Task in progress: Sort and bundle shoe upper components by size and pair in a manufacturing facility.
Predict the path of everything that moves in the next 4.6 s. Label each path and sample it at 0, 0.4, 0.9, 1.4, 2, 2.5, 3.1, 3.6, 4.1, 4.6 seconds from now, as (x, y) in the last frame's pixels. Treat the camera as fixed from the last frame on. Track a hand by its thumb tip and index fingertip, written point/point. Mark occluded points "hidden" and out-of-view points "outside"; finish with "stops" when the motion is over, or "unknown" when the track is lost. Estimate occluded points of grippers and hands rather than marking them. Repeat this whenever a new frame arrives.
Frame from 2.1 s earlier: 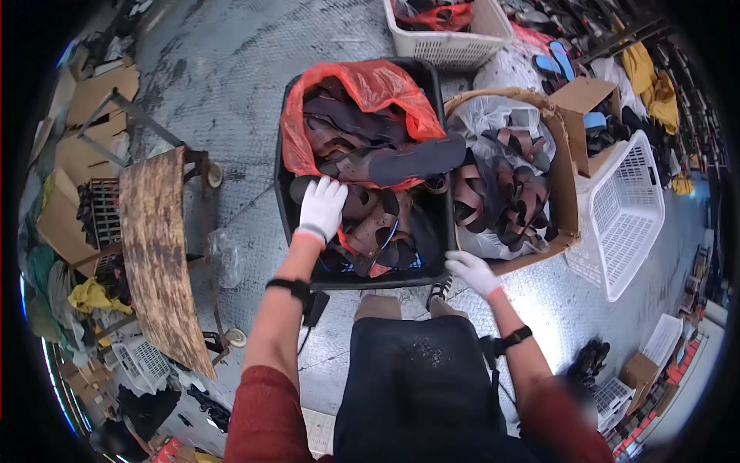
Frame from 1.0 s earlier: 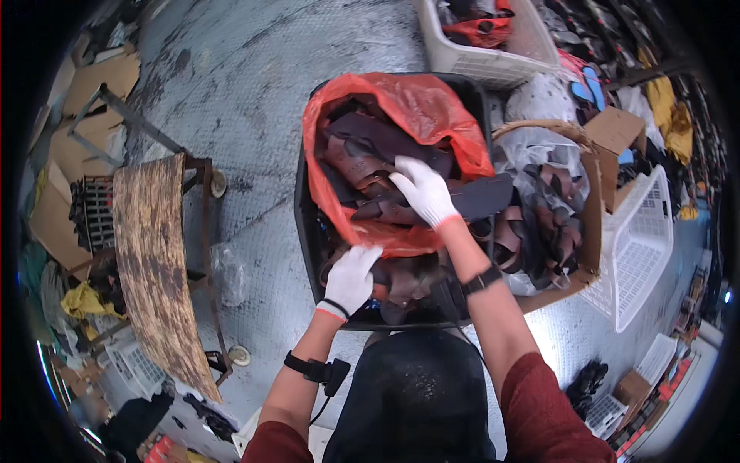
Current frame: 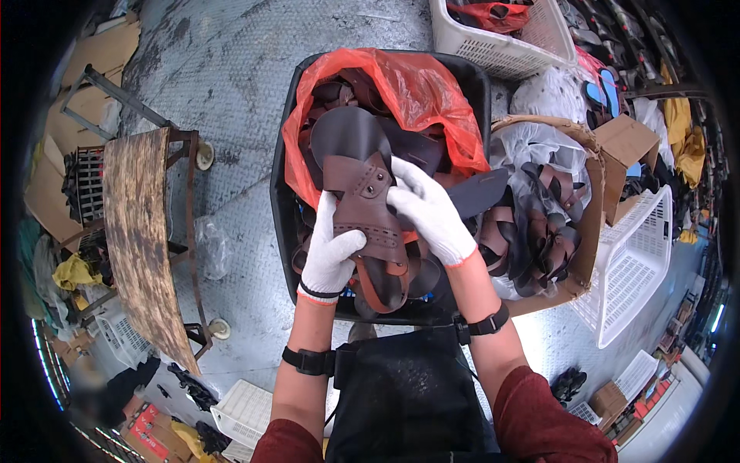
red plastic bag of sandal uppers: (393, 116) (393, 116) (393, 116) (372, 144) (376, 130) (408, 158) (247, 379) (269, 439) (321, 387) (338, 409)
brown sandal upper with orange-lined strap: (364, 208) (379, 209) (378, 217) (353, 167) (353, 142) (392, 161) hidden hidden hidden (299, 336)
brown sandal upper with dark insole: hidden hidden hidden hidden hidden hidden hidden hidden (330, 385) (350, 395)
left hand: (358, 236)/(346, 180) (332, 206)/(351, 185) (334, 207)/(339, 202) (317, 193)/(262, 193) (268, 195)/(262, 201) (326, 251)/(334, 255) (226, 399)/(230, 383) (273, 447)/(276, 443) (323, 390)/(326, 388) (315, 401)/(305, 401)
right hand: (392, 187)/(385, 158) (406, 183)/(395, 166) (400, 190)/(390, 175) (427, 140)/(435, 91) (501, 49)/(494, 43) (571, 120)/(560, 101) (516, 101)/(470, 56) (267, 409)/(264, 404) (318, 330)/(316, 323) (300, 335)/(294, 331)

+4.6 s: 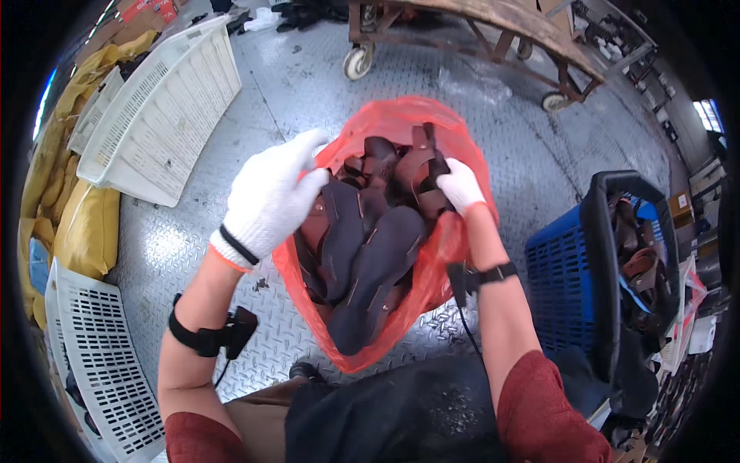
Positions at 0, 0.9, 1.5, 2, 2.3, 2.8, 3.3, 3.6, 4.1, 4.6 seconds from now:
brown sandal upper with orange-lined strap: (421, 174) (426, 206) (359, 155) (337, 172) (338, 182) (307, 179) (302, 175) (298, 178) (315, 157) (355, 180)
brown sandal upper with dark insole: (376, 278) (376, 278) (376, 278) (376, 278) (376, 278) (376, 278) (376, 278) (357, 294) (377, 258) (387, 265)
left hand: (318, 178)/(320, 149) (402, 167)/(409, 156) (328, 129)/(343, 129) (311, 138)/(328, 136) (312, 145)/(329, 145) (290, 142)/(306, 144) (287, 134)/(303, 128) (284, 135)/(301, 129) (295, 140)/(309, 135) (334, 159)/(343, 157)
right hand: (438, 175)/(433, 165) (473, 143)/(458, 143) (448, 161)/(427, 159) (439, 240)/(435, 226) (437, 243)/(434, 229) (378, 288)/(370, 239) (417, 224)/(411, 202) (376, 285)/(361, 262) (406, 224)/(415, 226) (411, 232)/(418, 224)

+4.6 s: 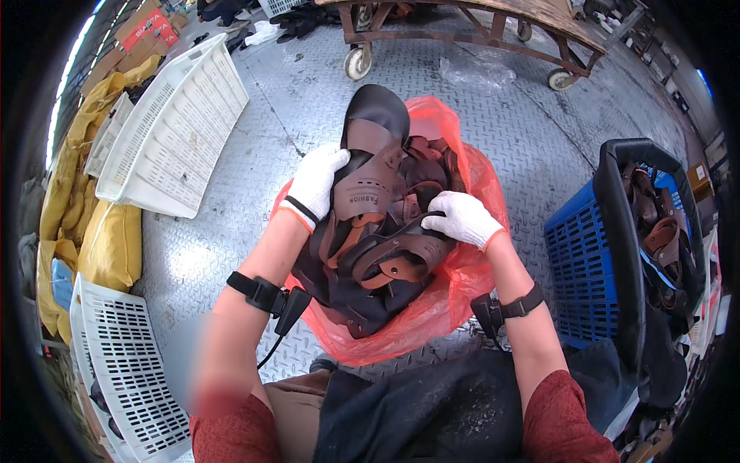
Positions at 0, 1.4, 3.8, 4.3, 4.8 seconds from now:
brown sandal upper with dark insole: (402, 255) (431, 233) stops
brown leather sandal upper: hidden (669, 254) (499, 267) hidden hidden
brown leather sandal upper: hidden hidden hidden (650, 157) (636, 149)
brown leather sandal upper: hidden hidden hidden (669, 223) (639, 211)
left hand: (344, 154)/(353, 152) (526, 164)/(530, 149) (467, 233)/(475, 226) (642, 164)/(641, 160) (589, 148)/(616, 154)
right hand: (427, 222)/(435, 215) (719, 266)/(721, 246) (643, 185)/(646, 180) (650, 228)/(653, 189) (651, 232)/(669, 200)

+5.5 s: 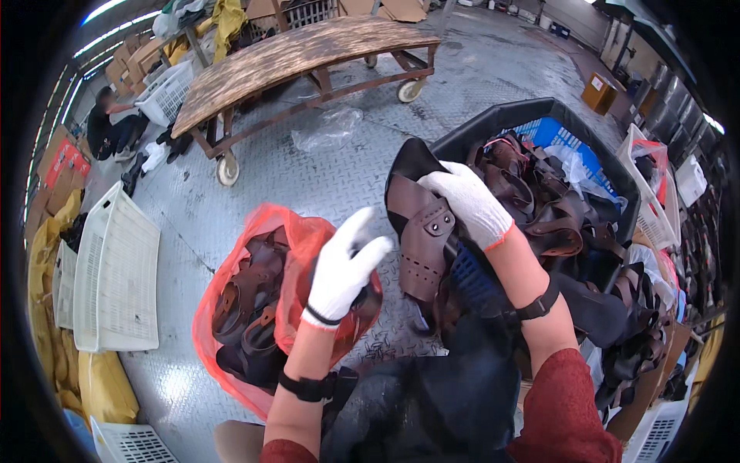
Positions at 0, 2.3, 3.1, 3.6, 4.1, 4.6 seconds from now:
red plastic bag of sandal uppers: (277, 307) (295, 236) (305, 165) stops
brown leather sandal upper: hidden hidden (311, 306) (304, 322) (309, 331) (244, 335)
brown leather sandal upper: (423, 229) (390, 291) (389, 290) (370, 312) (359, 317) (337, 313)
left hand: (373, 234)/(373, 227) (256, 289)/(270, 282) (289, 302)/(300, 307) (322, 345)/(329, 341) (326, 350)/(291, 340) (351, 349)/(342, 325)
right hand: (423, 183)/(418, 187) (387, 270)/(386, 269) (379, 263)/(370, 259) (365, 279)/(360, 276) (361, 326)/(372, 295) (341, 312)/(333, 297)

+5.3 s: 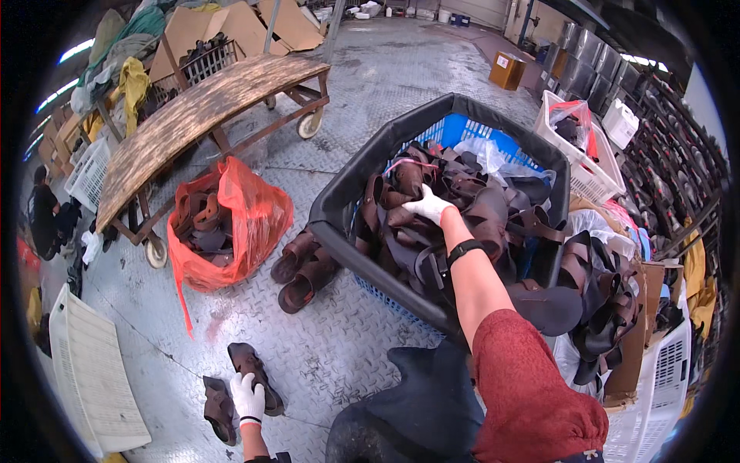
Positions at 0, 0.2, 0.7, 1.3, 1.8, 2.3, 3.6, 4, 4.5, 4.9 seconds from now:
brown leather sandal upper: (254, 376) (253, 379) (255, 378) (231, 380) (216, 383) (209, 396) stops
tied bundle of brown sandal uppers: (434, 220) (431, 220) (499, 142) (376, 215) (299, 360) (319, 353) (295, 404) (300, 402) (291, 338) (223, 407)
sandal upper with dark grey underside: hidden hidden hidden hidden (275, 422) (305, 437) (296, 389) stops
left hand: (259, 389)/(251, 378) (263, 384)/(256, 374) (267, 371)/(260, 361) (260, 411)/(252, 398) (230, 412)/(226, 408) (288, 434)/(284, 416) (231, 374)/(235, 368) (236, 370)/(244, 365) (225, 403)/(217, 388) outside
right hand: (400, 205)/(422, 180) (408, 208)/(408, 195) (532, 104)/(531, 92) outside (291, 327)/(283, 298) (339, 380)/(328, 352) (263, 380)/(263, 374) (266, 368)/(269, 373) (301, 280)/(298, 281) (276, 366)/(268, 363)

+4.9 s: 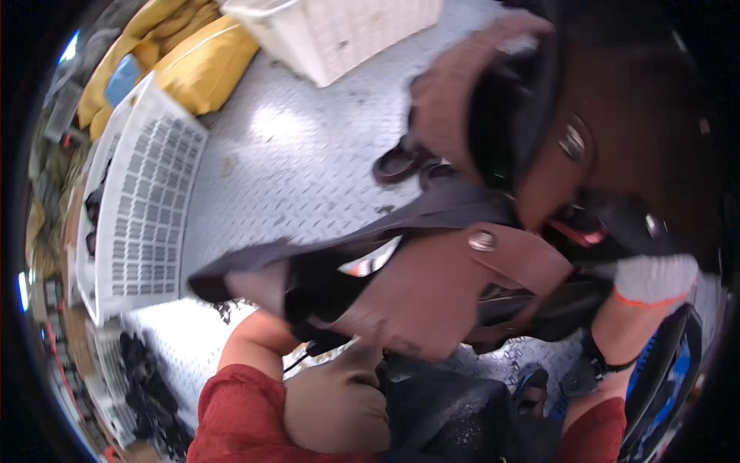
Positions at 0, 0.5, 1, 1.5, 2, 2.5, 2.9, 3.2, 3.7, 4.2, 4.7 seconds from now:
brown leather sandal upper: (424, 146) (424, 146) (424, 146) (508, 180) (497, 193) stops
tied bundle of brown sandal uppers: (497, 208) (305, 228) (300, 234) (295, 259) (299, 269) (329, 306) (293, 274) (318, 283) (321, 289) (325, 295) (320, 292)
left hand: (412, 295)/(422, 259) (285, 276)/(284, 282) (274, 278)/(271, 273) (274, 320)/(253, 311) (312, 320)/(314, 301) (353, 332)/(374, 324) (314, 316)/(309, 283) (340, 328)/(340, 299) (343, 300)/(342, 291) (347, 303)/(350, 295) (344, 294)/(349, 295)
right hand: (601, 301)/(598, 289) (429, 306)/(419, 284) (416, 174)/(407, 145) (507, 207)/(504, 189) (363, 267)/(357, 250) (384, 370)/(375, 352) (362, 337)/(358, 310) (377, 310)/(372, 286) (382, 298)/(371, 282) (357, 351)/(357, 346) (369, 346)/(366, 327)

